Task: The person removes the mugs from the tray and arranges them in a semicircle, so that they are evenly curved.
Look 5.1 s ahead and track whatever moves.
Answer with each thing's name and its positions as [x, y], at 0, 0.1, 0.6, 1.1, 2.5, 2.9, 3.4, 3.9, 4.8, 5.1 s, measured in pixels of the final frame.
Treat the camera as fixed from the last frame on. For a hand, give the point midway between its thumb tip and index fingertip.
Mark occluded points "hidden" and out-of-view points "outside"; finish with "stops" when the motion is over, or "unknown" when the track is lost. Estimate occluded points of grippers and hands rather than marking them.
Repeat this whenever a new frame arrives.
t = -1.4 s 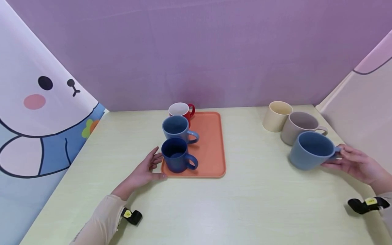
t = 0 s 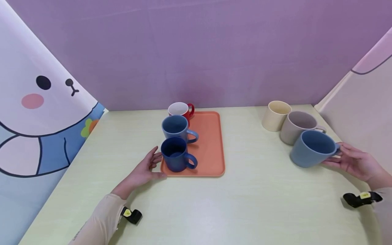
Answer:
right hand: [337, 149] [337, 149] [351, 138] [350, 125] [251, 139] [231, 150] [209, 159] [194, 160] [188, 162] [188, 161]

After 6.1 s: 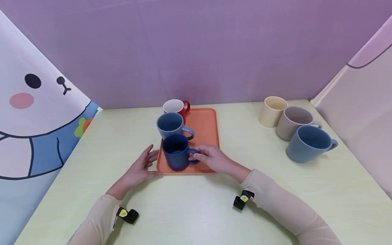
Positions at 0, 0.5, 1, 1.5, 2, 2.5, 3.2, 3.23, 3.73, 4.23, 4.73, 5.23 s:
navy blue mug: [176, 152] [185, 146] [198, 146] [213, 148] [230, 149] [249, 153] [268, 164] [270, 164] [282, 167] [294, 169] [299, 170] [304, 170]
right hand: [191, 156] [201, 152] [215, 151] [232, 154] [250, 156] [270, 161] [293, 170] [294, 170] [306, 173] [319, 176] [326, 177] [331, 179]

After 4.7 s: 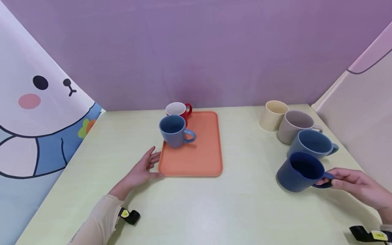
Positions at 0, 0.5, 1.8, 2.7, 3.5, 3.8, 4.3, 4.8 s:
navy blue mug: [300, 172] [305, 173] [308, 173] stops
right hand: [327, 181] [332, 182] [335, 183] [350, 152] [302, 132] [280, 131] [248, 138] [224, 143]

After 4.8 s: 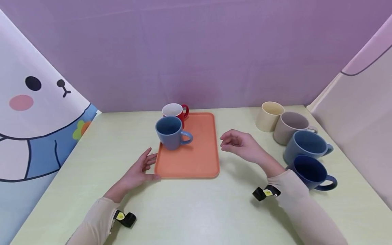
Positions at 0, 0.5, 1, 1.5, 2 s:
right hand: [221, 144] [206, 143] [195, 140] [185, 139] [183, 137]

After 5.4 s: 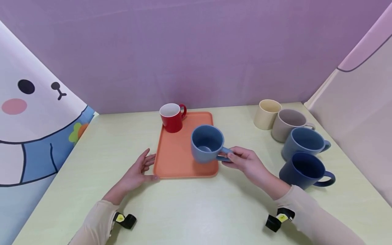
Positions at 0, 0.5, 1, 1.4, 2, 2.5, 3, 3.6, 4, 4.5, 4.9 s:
light blue tapered mug: [207, 144] [221, 149] [233, 156] [242, 162] [253, 170] [267, 176] [275, 180] stops
right hand: [223, 154] [238, 162] [250, 170] [262, 176] [274, 188] [289, 195] [298, 198] [300, 199] [302, 198] [315, 190] [311, 172]

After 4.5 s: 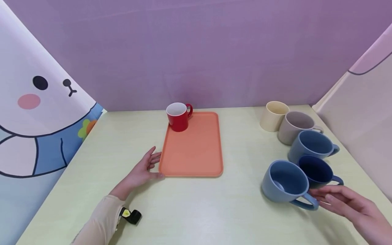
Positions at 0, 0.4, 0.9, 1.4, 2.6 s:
right hand: [322, 194] [319, 175] [295, 154] [256, 137] [199, 110]

